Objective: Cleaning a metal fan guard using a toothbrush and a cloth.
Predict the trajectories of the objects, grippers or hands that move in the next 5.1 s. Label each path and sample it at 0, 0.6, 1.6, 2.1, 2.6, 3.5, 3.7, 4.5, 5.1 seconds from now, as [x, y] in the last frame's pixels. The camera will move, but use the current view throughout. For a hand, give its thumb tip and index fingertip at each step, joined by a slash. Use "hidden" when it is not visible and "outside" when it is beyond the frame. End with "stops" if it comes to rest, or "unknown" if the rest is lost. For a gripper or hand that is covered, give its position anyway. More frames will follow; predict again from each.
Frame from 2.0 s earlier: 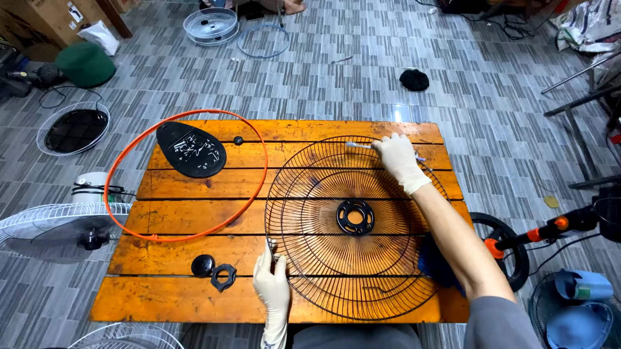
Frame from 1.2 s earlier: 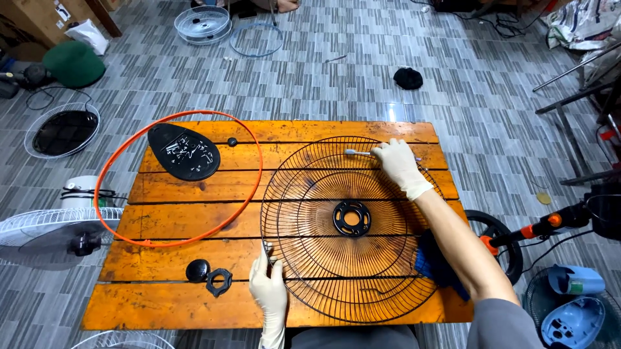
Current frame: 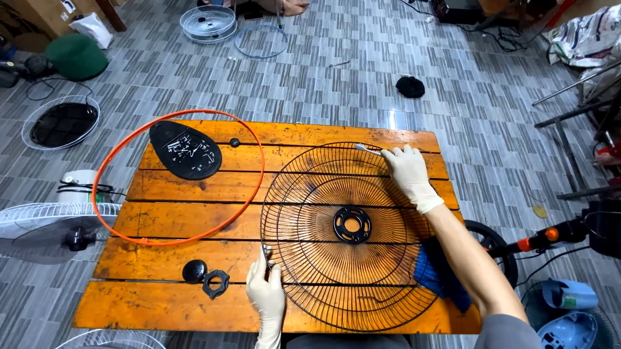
white and purple toothbrush: [374, 151] [374, 151] [374, 159] [374, 160] [380, 153] [380, 161] [384, 163] [382, 166] [387, 163]
right hand: [386, 156]/[383, 150] [388, 155]/[384, 151] [389, 162]/[382, 158] [389, 162]/[382, 159] [391, 156]/[391, 154] [397, 165]/[390, 158] [397, 167]/[392, 162] [389, 173]/[389, 168] [397, 168]/[394, 160]

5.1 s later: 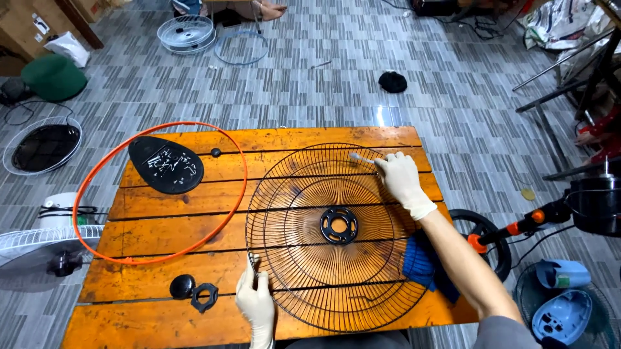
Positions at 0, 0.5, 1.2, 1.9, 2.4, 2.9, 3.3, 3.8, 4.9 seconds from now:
right hand: [378, 165]/[375, 158] [380, 163]/[378, 157] [385, 173]/[378, 160] [386, 175]/[381, 168] [380, 175]/[379, 171] [380, 173]/[382, 174] [376, 172]/[377, 172] [380, 175]/[378, 169] [382, 177]/[383, 175]

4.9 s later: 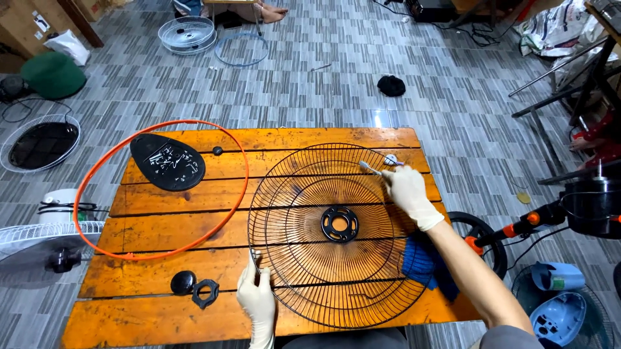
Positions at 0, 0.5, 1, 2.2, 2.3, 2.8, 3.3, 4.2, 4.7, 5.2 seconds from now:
white and purple toothbrush: [375, 172] [379, 159] [375, 171] [381, 167] [385, 162] [383, 162] [382, 173] [384, 176] [387, 164] [383, 175]
right hand: [382, 178]/[384, 176] [393, 172]/[388, 160] [382, 181]/[381, 175] [392, 178]/[391, 172] [396, 174]/[395, 166] [395, 177]/[393, 167] [391, 184]/[388, 176] [393, 186]/[392, 180] [396, 175]/[398, 173] [391, 186]/[391, 180]

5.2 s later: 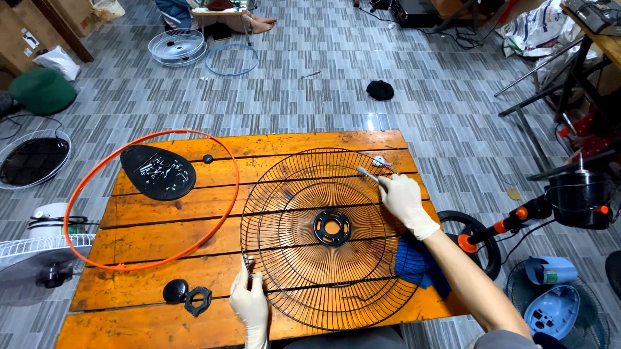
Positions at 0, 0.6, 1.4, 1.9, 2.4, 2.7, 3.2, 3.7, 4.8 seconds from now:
white and purple toothbrush: [371, 176] [374, 179] [379, 172] [381, 174] [379, 184] [385, 174] [386, 174] [381, 185] [390, 177]
right hand: [379, 187]/[379, 181] [381, 188]/[381, 183] [387, 183]/[389, 181] [387, 185]/[389, 182] [387, 196]/[388, 193] [391, 188]/[392, 181] [393, 188]/[395, 182] [386, 198]/[389, 194] [396, 190]/[397, 181]

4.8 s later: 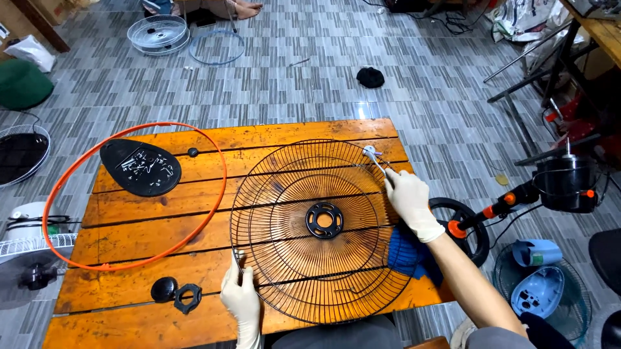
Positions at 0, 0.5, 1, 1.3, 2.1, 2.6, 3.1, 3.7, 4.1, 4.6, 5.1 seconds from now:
white and purple toothbrush: [379, 167] [373, 177] [379, 171] [379, 171] [376, 180] [379, 177] [383, 173] [382, 173] [384, 173] [383, 174] [382, 187]
right hand: [386, 180]/[387, 171] [379, 190]/[379, 186] [386, 185]/[387, 182] [385, 184]/[388, 182] [381, 193]/[383, 186] [387, 191]/[390, 188] [389, 189]/[391, 186] [388, 189]/[392, 185] [390, 188]/[393, 183] [387, 190]/[391, 188] [388, 198]/[390, 193]

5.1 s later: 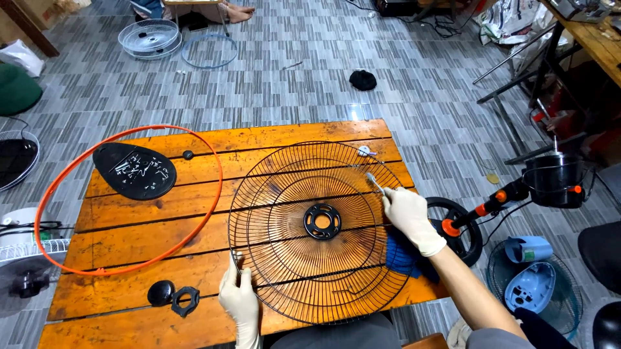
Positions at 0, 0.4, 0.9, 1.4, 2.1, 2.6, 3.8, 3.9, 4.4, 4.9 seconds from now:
white and purple toothbrush: [377, 186] [384, 174] [381, 190] [390, 182] [389, 179] [384, 183] [387, 192] [390, 186] [387, 195] [395, 186]
right hand: [383, 198]/[385, 192] [389, 188]/[393, 186] [386, 201]/[388, 195] [395, 196]/[399, 194] [394, 195]/[399, 190] [390, 196]/[393, 192] [391, 205]/[393, 200] [392, 199]/[397, 200] [392, 208]/[395, 203] [397, 199]/[401, 194]

